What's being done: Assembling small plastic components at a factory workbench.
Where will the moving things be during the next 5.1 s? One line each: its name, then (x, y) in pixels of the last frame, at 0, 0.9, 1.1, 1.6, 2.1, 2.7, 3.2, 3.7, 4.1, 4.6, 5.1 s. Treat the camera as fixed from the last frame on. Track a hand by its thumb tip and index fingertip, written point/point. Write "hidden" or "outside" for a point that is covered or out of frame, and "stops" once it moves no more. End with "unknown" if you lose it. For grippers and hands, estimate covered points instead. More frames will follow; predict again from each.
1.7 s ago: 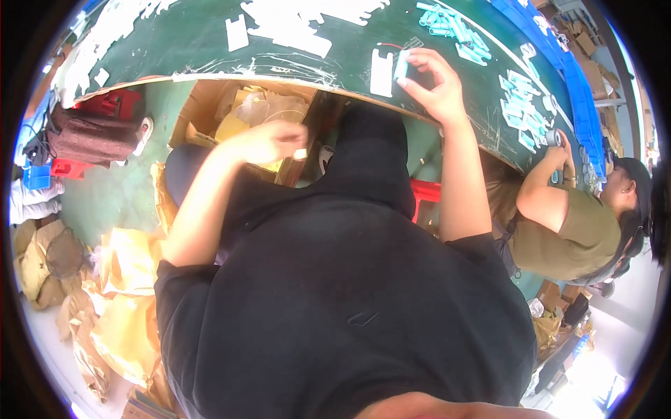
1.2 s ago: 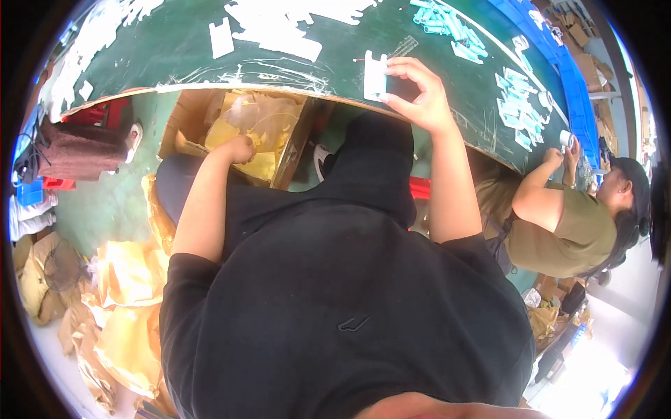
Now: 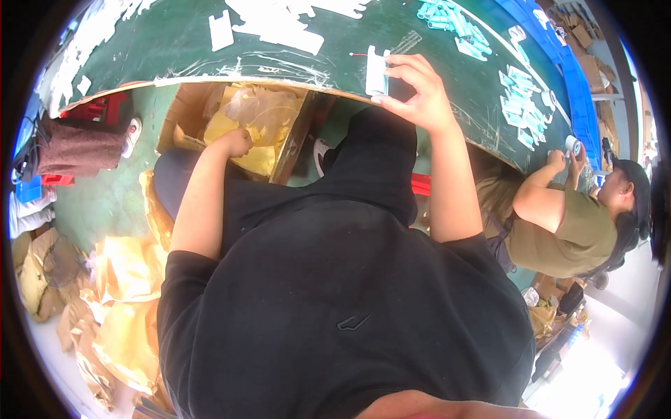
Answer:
white notched plastic plate: (376, 72) (515, 81) hidden hidden hidden hidden hidden hidden hidden hidden hidden
teal cylindrical battery: (385, 71) (522, 80) hidden hidden hidden hidden hidden hidden hidden hidden hidden
white plastic plate with a hole: (471, 49) (471, 49) (471, 49) (471, 49) (471, 49) (471, 49) (491, 48) (501, 41) hidden (332, 64) (225, 189)
white notched plastic plate: hidden hidden hidden (263, 33) (384, 67) (388, 75) stops
teal cylindrical battery: hidden hidden hidden (489, 46) (501, 65) (483, 74) stops
left hand: (250, 145)/(248, 147) (263, 132)/(268, 136) (253, 99)/(261, 98) (287, 45)/(278, 34) (368, 87)/(374, 80) (369, 105)/(380, 90) (361, 106)/(380, 88) (359, 114)/(379, 92) (366, 114)/(381, 87) (325, 98)/(322, 73) (222, 106)/(246, 56)
right hand: (381, 98)/(390, 73) (517, 74)/(525, 73) (466, 52)/(468, 41) (473, 48)/(483, 37) (507, 59)/(520, 55) (485, 58)/(490, 53) (500, 51)/(493, 47) (506, 56)/(501, 48) (559, 9)/outside (387, 48)/(373, 47) (317, 183)/(311, 181)

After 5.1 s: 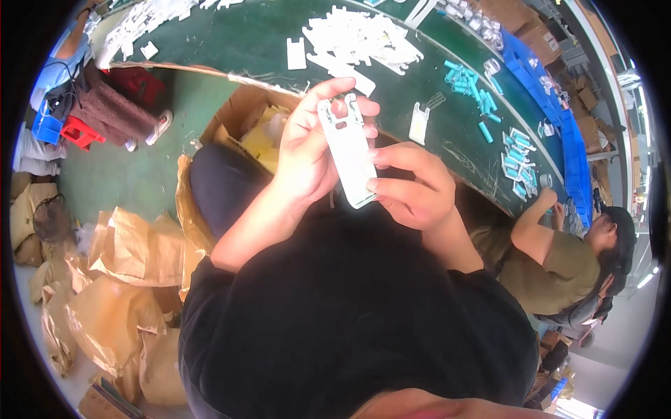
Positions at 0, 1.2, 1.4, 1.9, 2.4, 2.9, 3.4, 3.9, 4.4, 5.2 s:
white plastic plate with a hole: (349, 152) (564, 73) hidden outside hidden hidden hidden hidden hidden hidden
teal cylindrical battery: (485, 132) (485, 132) (485, 132) (485, 132) (487, 128) (487, 129) (463, 119) (456, 124) (436, 126) (425, 131)
left hand: (328, 109)/(350, 82) (259, 139)/(258, 136) (232, 164)/(231, 163) (323, 207)/(322, 201) (380, 192)/(384, 190) (404, 130)/(405, 129) (404, 125)/(407, 122) (419, 114)/(421, 107) (412, 86)/(410, 84) (412, 86)/(409, 85)
right hand: (373, 185)/(375, 179) (556, 104)/(565, 97) unknown

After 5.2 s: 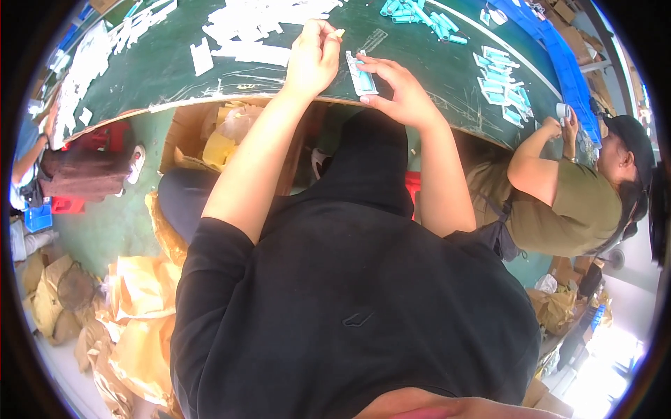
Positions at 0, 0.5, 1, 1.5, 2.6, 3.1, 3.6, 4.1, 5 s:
white notched plastic plate: (360, 75) (357, 74) (444, 54) hidden hidden hidden hidden hidden hidden
teal cylindrical battery: (364, 78) (364, 71) (458, 54) hidden hidden hidden hidden hidden hidden
teal cylindrical battery: hidden hidden hidden (444, 31) (415, 45) (392, 49) stops
bunch of white plastic plates: (145, 26) (145, 26) (145, 26) (145, 26) (145, 26) (145, 26) (145, 26) outside hidden
left hand: (336, 34)/(332, 33) (334, 43)/(335, 43) (224, 146)/(225, 149) (238, 140)/(245, 143) (331, 91)/(339, 85) (333, 91)/(343, 79) (203, 3)/(193, 3) outside (194, 5)/(186, 2)
right hand: (367, 98)/(359, 64) (367, 83)/(359, 59) (432, 59)/(457, 49) (444, 31)/(450, 24) (437, 24)/(429, 26) (393, 44)/(396, 43) (382, 50)/(390, 44) stops

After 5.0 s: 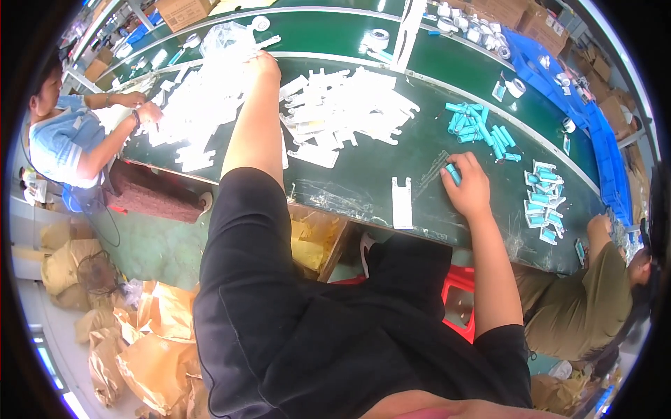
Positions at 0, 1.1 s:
left hand: (269, 66)/(261, 60) (296, 84)/(278, 70)

